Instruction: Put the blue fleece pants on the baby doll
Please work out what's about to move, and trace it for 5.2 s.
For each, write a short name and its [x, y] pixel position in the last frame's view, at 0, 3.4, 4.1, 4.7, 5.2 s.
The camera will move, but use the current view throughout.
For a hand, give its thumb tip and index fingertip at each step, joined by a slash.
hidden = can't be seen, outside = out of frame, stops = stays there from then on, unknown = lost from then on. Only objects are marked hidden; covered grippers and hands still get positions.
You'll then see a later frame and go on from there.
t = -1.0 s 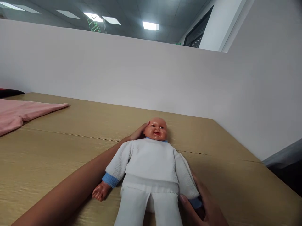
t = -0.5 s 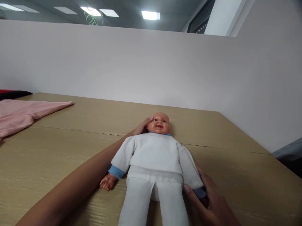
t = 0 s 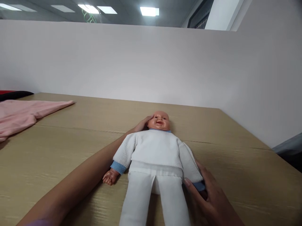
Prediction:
baby doll in white outfit: [156, 157] [156, 174] stops
right hand: [187, 180]/[190, 161] outside unknown

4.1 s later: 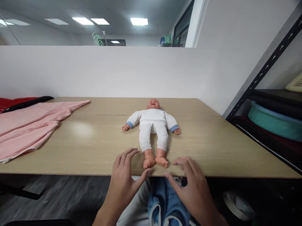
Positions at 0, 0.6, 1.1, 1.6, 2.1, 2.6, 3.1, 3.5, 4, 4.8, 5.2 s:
blue fleece pants: [165, 204] [165, 204] [168, 206] [167, 204] [166, 194] [163, 147] [162, 125] [158, 119] [158, 118] [154, 138] [150, 145]
left hand: [146, 168]/[140, 152] [146, 161]/[141, 150] [166, 182]/[167, 176] [171, 199]/[171, 189] [164, 210]/[161, 190] [155, 138]/[153, 141] [152, 117]/[153, 121] [148, 109]/[148, 113] [144, 117]/[142, 118] [147, 139]/[146, 137] [146, 145]/[147, 148]
right hand: [169, 171]/[172, 166] [179, 159]/[181, 156] [179, 181]/[177, 175] [180, 192]/[175, 189] [175, 216]/[173, 207] [167, 150]/[155, 138] [165, 123]/[156, 115] [161, 124]/[150, 123] [159, 111]/[152, 118] [163, 139]/[164, 138] [156, 146]/[157, 147]

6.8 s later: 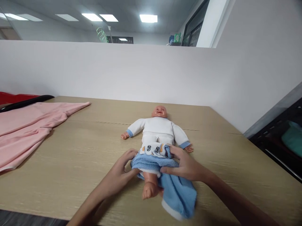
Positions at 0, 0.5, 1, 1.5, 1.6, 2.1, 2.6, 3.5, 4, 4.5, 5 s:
blue fleece pants: [164, 173] [174, 179] [175, 173] [175, 170] [176, 172] [175, 174] [171, 162] [171, 189] [169, 188] [167, 176] [168, 172]
left hand: [142, 165]/[144, 162] [165, 163]/[166, 152] [170, 166]/[173, 160] [160, 182]/[172, 175] [159, 184]/[171, 177] [157, 180]/[167, 172] [162, 169]/[173, 164] [166, 189]/[174, 170] [162, 190]/[173, 167] [163, 179]/[174, 161] [165, 182]/[166, 169]
right hand: [162, 171]/[159, 155] [179, 172]/[167, 157] [191, 152]/[181, 150] [189, 161]/[179, 163] [187, 155]/[178, 160] [189, 173]/[172, 167] [190, 182]/[171, 152] unknown

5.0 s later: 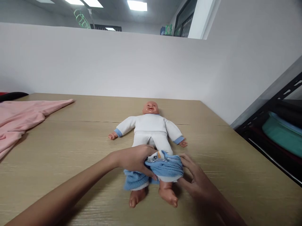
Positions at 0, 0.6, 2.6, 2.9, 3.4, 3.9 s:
blue fleece pants: [159, 169] [152, 158] [154, 154] stops
left hand: [157, 182]/[158, 167] [141, 143]/[140, 140] [135, 136]/[137, 136] [137, 137]/[138, 135] [136, 136]/[139, 135] [134, 132]/[136, 126]
right hand: [176, 175]/[171, 165] [168, 140]/[168, 142] [172, 134]/[165, 134] [171, 132]/[162, 134] [173, 134]/[166, 133] [172, 135]/[168, 132]

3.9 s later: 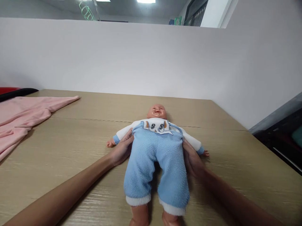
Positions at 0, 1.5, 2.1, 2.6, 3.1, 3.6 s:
left hand: [138, 134]/[141, 127] [134, 126]/[137, 129] [136, 128]/[138, 128] stops

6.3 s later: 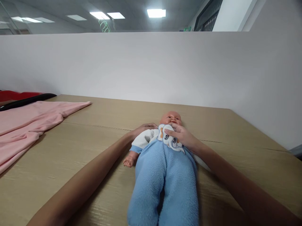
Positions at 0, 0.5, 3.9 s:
baby doll in white outfit: [168, 138] [168, 141] [168, 144]
blue fleece pants: [165, 176] [166, 177] [164, 187]
right hand: [164, 130]/[162, 128] [183, 143]/[184, 137] unknown

